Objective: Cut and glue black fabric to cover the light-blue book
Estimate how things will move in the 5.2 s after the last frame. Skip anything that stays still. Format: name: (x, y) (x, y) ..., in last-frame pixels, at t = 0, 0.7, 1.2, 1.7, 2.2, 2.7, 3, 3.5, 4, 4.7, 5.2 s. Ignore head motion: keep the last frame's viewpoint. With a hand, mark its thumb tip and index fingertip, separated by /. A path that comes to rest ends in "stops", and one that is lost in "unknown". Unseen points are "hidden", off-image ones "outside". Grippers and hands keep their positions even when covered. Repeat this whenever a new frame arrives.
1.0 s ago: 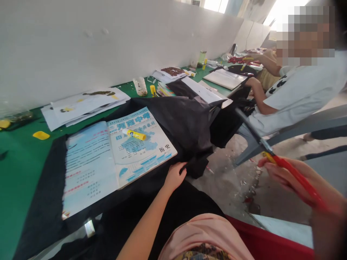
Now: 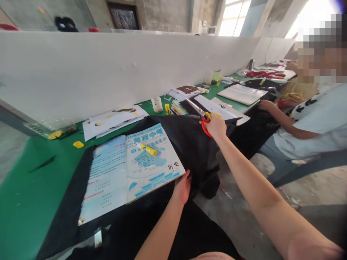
red and yellow scissors: (204, 117) (206, 88) (193, 81) (204, 121) (229, 208) (222, 234) (210, 220) (206, 204) (210, 199) (216, 190) (230, 202)
black fabric sheet: (191, 144) (189, 134) (189, 129) (195, 132) (196, 137) stops
left hand: (189, 171)/(185, 168) (191, 171)/(191, 167) (192, 174)/(191, 175) (192, 172)/(196, 173) (188, 178)/(195, 180) (191, 177)/(197, 180) (191, 179)/(199, 180) (191, 180)/(198, 184) (190, 181)/(198, 184) (188, 181)/(195, 181) (202, 181)/(199, 172)
right hand: (203, 121)/(208, 120) (210, 94)/(212, 92) (197, 80)/(198, 79) unknown

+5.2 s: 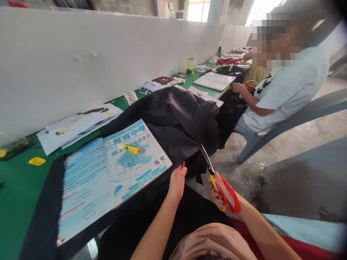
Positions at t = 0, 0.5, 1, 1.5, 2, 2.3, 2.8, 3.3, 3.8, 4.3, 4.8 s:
red and yellow scissors: (214, 178) (216, 178) (208, 171) (210, 166) (209, 167) (210, 168) (208, 160) (216, 167) (219, 169) (217, 176) (209, 178)
black fabric sheet: (178, 126) (181, 126) (184, 128) (182, 127) (181, 128) (181, 128) (180, 128) (181, 131) stops
left hand: (188, 166)/(185, 159) (192, 154)/(192, 156) (189, 157)/(190, 162) (191, 160)/(193, 168) (187, 156)/(190, 163) (187, 157)/(190, 165) (180, 156)/(186, 161) (189, 148)/(195, 155) (184, 146)/(190, 153) (182, 145)/(187, 149) (188, 154)/(193, 163)
right hand: (215, 173)/(211, 188) (215, 175)/(214, 190) (209, 170)/(206, 183) (210, 166)/(209, 178) (210, 167)/(212, 180) (210, 167)/(211, 180) (211, 156)/(208, 172) (218, 165)/(217, 182) (218, 168)/(217, 182) (225, 174)/(218, 192) (216, 170)/(208, 194)

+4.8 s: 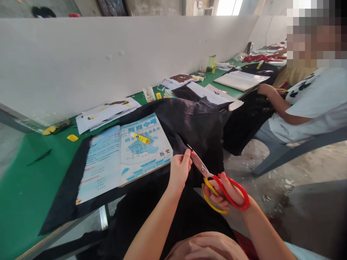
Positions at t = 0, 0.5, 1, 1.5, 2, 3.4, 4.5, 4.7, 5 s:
red and yellow scissors: (211, 179) (214, 169) (215, 195) (203, 178) (201, 172) (194, 149) (193, 153) stops
black fabric sheet: (187, 129) (188, 129) (196, 130) (190, 130) (185, 128) (176, 126) (182, 126) (181, 123) (180, 123)
left hand: (190, 149)/(195, 159) (186, 153)/(192, 160) (185, 153)/(191, 156) (191, 158)/(193, 168) (191, 157)/(192, 167) (185, 156)/(187, 167) (167, 113)/(172, 113) (164, 99)/(168, 101) (161, 97)/(162, 92)
right hand: (220, 172)/(208, 195) (222, 166)/(213, 187) (223, 186)/(214, 217) (207, 168)/(197, 191) (202, 163)/(198, 186) (190, 143)/(191, 164) unknown

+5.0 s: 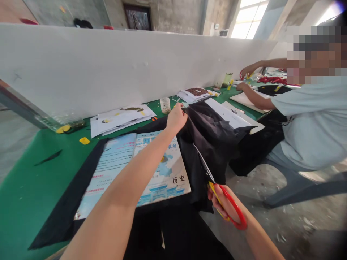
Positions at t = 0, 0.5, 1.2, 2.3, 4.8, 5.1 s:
red and yellow scissors: (215, 185) (217, 187) (215, 180) (209, 175) (201, 177) (198, 177)
black fabric sheet: (201, 143) (200, 148) (200, 151) (199, 151) (189, 144) (189, 144)
open light-blue book: (134, 168) (134, 168) (134, 168) (134, 168) (130, 171) (128, 173)
left hand: (184, 114)/(184, 108) (199, 167)/(195, 169) (191, 162)/(189, 167) (192, 165)/(189, 169) (113, 172)/(112, 157) (115, 182)/(111, 164)
right hand: (214, 184)/(211, 199) (218, 183)/(213, 202) (214, 177)/(211, 195) (206, 168)/(202, 187) (200, 178)/(204, 191) (197, 179)/(203, 191)

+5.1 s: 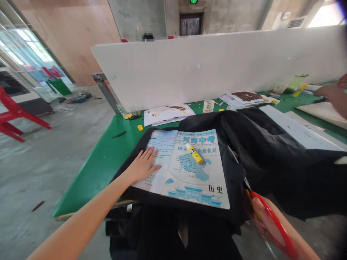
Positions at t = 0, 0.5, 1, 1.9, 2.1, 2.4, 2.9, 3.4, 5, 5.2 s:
red and yellow scissors: (251, 192) (232, 185) (210, 174) (213, 176) (213, 175) (215, 176) (210, 174) (209, 169) (198, 142) (196, 140)
black fabric sheet: (241, 152) (224, 155) (212, 158) (215, 158) (215, 158) (215, 155) (215, 158) (214, 159) (209, 163) (207, 163)
open light-blue book: (170, 162) (155, 172) (139, 171) stops
yellow glue stick: (195, 155) (195, 155) (195, 155) (155, 151) (160, 155) stops
left hand: (160, 166)/(158, 151) (142, 180)/(139, 163) (123, 182)/(119, 167) (164, 168)/(163, 154) (201, 179)/(193, 169) (193, 161)/(190, 151) (190, 158)/(192, 158) (196, 163)/(195, 167) (193, 172)/(194, 174) (191, 174)/(192, 176)
right hand: (252, 194)/(253, 210) (228, 187)/(230, 202) (209, 169)/(207, 189) (213, 172)/(210, 190) (215, 169)/(208, 192) (217, 168)/(210, 192) (209, 162)/(206, 190) (209, 161)/(206, 185) (190, 133)/(195, 150) (189, 132)/(194, 148)

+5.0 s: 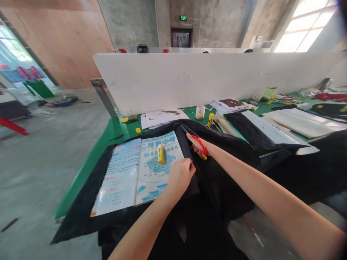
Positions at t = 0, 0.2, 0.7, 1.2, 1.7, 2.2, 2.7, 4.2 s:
red and yellow scissors: (194, 140) (192, 138) (207, 148) (222, 132) (205, 127) (207, 128) (204, 105) (206, 144)
black fabric sheet: (203, 157) (202, 157) (201, 161) (205, 156) (203, 156) (204, 158) (201, 144) (201, 148)
left hand: (191, 165)/(192, 167) (190, 166)/(190, 168) (177, 159)/(178, 157) (185, 154)/(181, 158) (168, 129)/(170, 128) (168, 135)/(169, 129) (161, 115)/(160, 114) (181, 146)/(183, 146)
right hand: (187, 133)/(192, 148) (186, 132)/(190, 146) (203, 140)/(210, 161) (213, 135)/(216, 143) (205, 130)/(208, 131) (207, 133)/(209, 131) (207, 109)/(209, 105) (201, 140)/(206, 155)

